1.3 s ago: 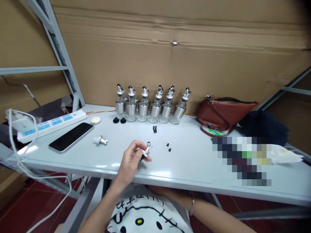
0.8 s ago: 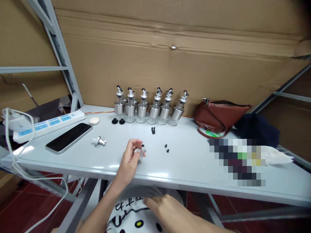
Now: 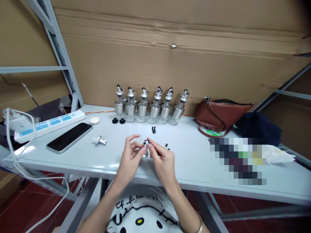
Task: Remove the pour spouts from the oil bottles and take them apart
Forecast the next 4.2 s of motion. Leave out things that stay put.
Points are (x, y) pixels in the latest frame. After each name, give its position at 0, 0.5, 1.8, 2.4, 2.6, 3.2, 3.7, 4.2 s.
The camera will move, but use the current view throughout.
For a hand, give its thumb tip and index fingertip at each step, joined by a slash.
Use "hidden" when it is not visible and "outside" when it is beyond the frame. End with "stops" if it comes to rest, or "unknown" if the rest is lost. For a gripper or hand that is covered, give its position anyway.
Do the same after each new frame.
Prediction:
silver pour spout: (145, 150) (146, 150) (141, 150) (147, 145) (154, 142) (154, 144) (153, 145) (165, 143)
black spout lever: (148, 140) (145, 143) (140, 141) (147, 138) (153, 134) (155, 136) (154, 138) (168, 136)
left hand: (144, 147)/(139, 138) (145, 148)/(143, 138) (141, 145)/(138, 141) (144, 147)/(144, 137) (146, 147)/(148, 136) (151, 86)/(149, 83) (149, 93)/(148, 92) (158, 50)/(155, 44)
right hand: (149, 146)/(146, 139) (150, 147)/(145, 139) (139, 157)/(141, 139) (147, 152)/(148, 139) (152, 150)/(157, 136) (154, 151)/(150, 144) (154, 152)/(150, 145) (165, 152)/(161, 143)

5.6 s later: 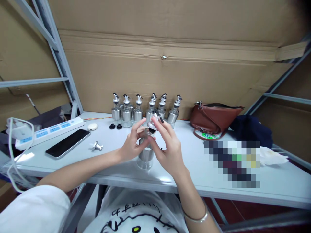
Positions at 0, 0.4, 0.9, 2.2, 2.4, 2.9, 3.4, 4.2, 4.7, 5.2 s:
silver pour spout: (154, 122) (150, 122) (147, 125) (134, 105) (137, 102) stops
black spout lever: (158, 116) (155, 116) (151, 119) (133, 99) (136, 97) stops
glass and steel oil bottle: (145, 154) (143, 154) (142, 154) (135, 120) (136, 116) stops
silver pour spout: (96, 146) (96, 146) (96, 146) (96, 146) (96, 146) (105, 142) (113, 138) (136, 151) (138, 149) (139, 150)
left hand: (149, 139)/(146, 120) (150, 140)/(145, 118) (151, 142)/(149, 125) (137, 132)/(138, 122) (139, 134)/(140, 125) (119, 147)/(126, 139) (115, 142)/(116, 138) (139, 156)/(132, 153) (139, 157)/(143, 150) (141, 160)/(143, 151)
right hand: (152, 137)/(152, 117) (151, 136)/(149, 119) (150, 138)/(145, 126) (163, 149)/(170, 135) (158, 152)/(160, 140) (153, 157)/(149, 152) (158, 154)/(154, 148) (142, 161)/(137, 151) (141, 162)/(138, 151) (146, 157)/(142, 153)

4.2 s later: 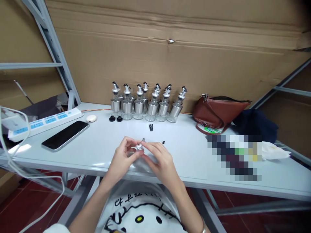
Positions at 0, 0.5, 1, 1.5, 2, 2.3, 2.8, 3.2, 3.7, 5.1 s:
silver pour spout: (140, 146) (142, 143) (143, 145) (143, 143) (142, 142) (146, 147) (147, 148) (148, 148) (146, 148) (158, 151)
small black spout tip: (163, 142) (163, 142) (163, 142) (163, 143) (150, 145) (156, 141) (155, 142) (154, 142) (152, 140) (164, 148)
left hand: (142, 150)/(134, 146) (141, 151)/(146, 143) (143, 154)/(146, 145) (141, 152)/(145, 145) (142, 152)/(138, 142) (143, 155)/(144, 147) (144, 157)/(145, 148) (145, 158)/(148, 146) (145, 158)/(146, 146) (111, 120)/(119, 119)
right hand: (144, 155)/(140, 145) (143, 156)/(140, 145) (148, 151)/(145, 147) (166, 147)/(164, 145) (153, 146)/(150, 148) (158, 144)/(155, 140) (157, 145)/(154, 142) (156, 147)/(152, 141) (150, 153)/(151, 137) (150, 151)/(153, 149)

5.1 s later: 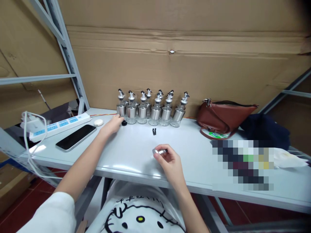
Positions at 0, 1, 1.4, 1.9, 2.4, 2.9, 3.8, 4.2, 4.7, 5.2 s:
silver pour spout: (159, 152) (156, 146) (158, 146) (155, 148) (153, 149) (152, 147) (152, 147) (152, 146) (150, 150) (149, 151)
black rubber stopper: hidden (142, 142) (146, 145) (150, 147) (148, 149) (149, 147) (152, 151) (152, 152) (150, 155) (149, 155)
left hand: (117, 124)/(124, 123) (141, 145)/(138, 140) (143, 149)/(144, 144) (146, 150)/(149, 145) (147, 152)/(149, 147) (148, 150)/(147, 146) (149, 156)/(151, 147) (148, 157)/(151, 147) (148, 160)/(146, 154) (147, 161)/(144, 156)
right hand: (153, 153)/(155, 151) (159, 148)/(160, 146) (161, 149)/(162, 146) (160, 150)/(158, 147) (157, 152)/(154, 149) (152, 153)/(152, 142) (153, 157)/(151, 144) (154, 157)/(151, 143) (153, 161)/(148, 148) (153, 161)/(147, 152)

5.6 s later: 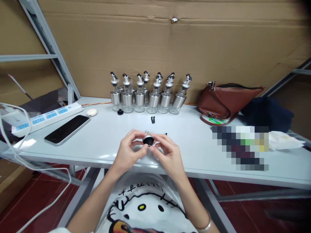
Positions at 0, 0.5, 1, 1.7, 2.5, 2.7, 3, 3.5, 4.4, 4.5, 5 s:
silver pour spout: (148, 137) (148, 135) (148, 134) (142, 133) (136, 135) (136, 135) (137, 137) (136, 136) (137, 140) (136, 138) (134, 138)
small black spout tip: hidden (145, 128) (145, 128) (141, 125) (139, 128) (139, 128) (141, 129) (141, 129) (139, 130) stops
black rubber stopper: (149, 141) (149, 142) (149, 141) (140, 138) (132, 138) (132, 138) (133, 140) (132, 140) (134, 144) (133, 143) (130, 142)
black spout lever: (154, 120) (154, 120) (154, 120) (154, 119) (146, 132) (144, 132) (146, 133) (145, 134) (141, 134) (139, 135) (143, 133)
left hand: (147, 144)/(147, 139) (151, 147)/(151, 136) (151, 146)/(152, 136) (142, 142)/(144, 133) (140, 138)/(136, 130) (140, 135)/(137, 132) (146, 140)/(137, 133) (148, 141)/(137, 134) (145, 141)/(135, 137) (142, 140)/(134, 137) (146, 140)/(133, 133)
right hand: (150, 146)/(148, 135) (153, 145)/(149, 135) (153, 145)/(149, 135) (155, 118)/(154, 118) (148, 131)/(147, 128) (146, 129)/(146, 129) (144, 130)/(145, 129) (142, 128)/(143, 128) (143, 137)/(143, 132) (143, 139)/(144, 133) (146, 133)/(145, 127)

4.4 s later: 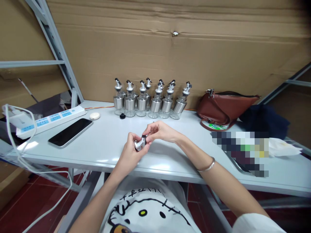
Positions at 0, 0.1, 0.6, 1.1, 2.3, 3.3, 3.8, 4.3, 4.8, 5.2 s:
silver pour spout: (140, 144) (139, 142) (137, 142) (137, 142) (139, 141) (160, 112) (168, 102) (188, 98) (185, 99) (165, 106)
black rubber stopper: (137, 148) (136, 147) (134, 146) (133, 146) (136, 147) (156, 115) (163, 104) (181, 99) (177, 101) (161, 111)
black spout lever: (145, 138) (143, 139) (146, 137) (143, 139) (143, 137) (164, 109) (173, 102) (182, 100) (195, 96) (173, 98)
glass and steel oil bottle: hidden hidden hidden hidden hidden hidden hidden (133, 37) (154, 129) (155, 135)
left hand: (147, 145)/(138, 141) (145, 144)/(137, 141) (149, 144)/(137, 137) (149, 144)/(135, 138) (143, 143)/(135, 140) (137, 74)/(139, 69) (140, 83)/(137, 81) outside (162, 113)/(160, 116) (161, 121)/(152, 107)
right hand: (147, 141)/(146, 137) (146, 143)/(147, 137) (149, 137)/(148, 132) (146, 141)/(145, 135) (145, 141)/(147, 134) (164, 107)/(161, 104) (176, 98)/(172, 95) (197, 93)/(191, 91) (188, 100)/(195, 84) (171, 104)/(173, 93)

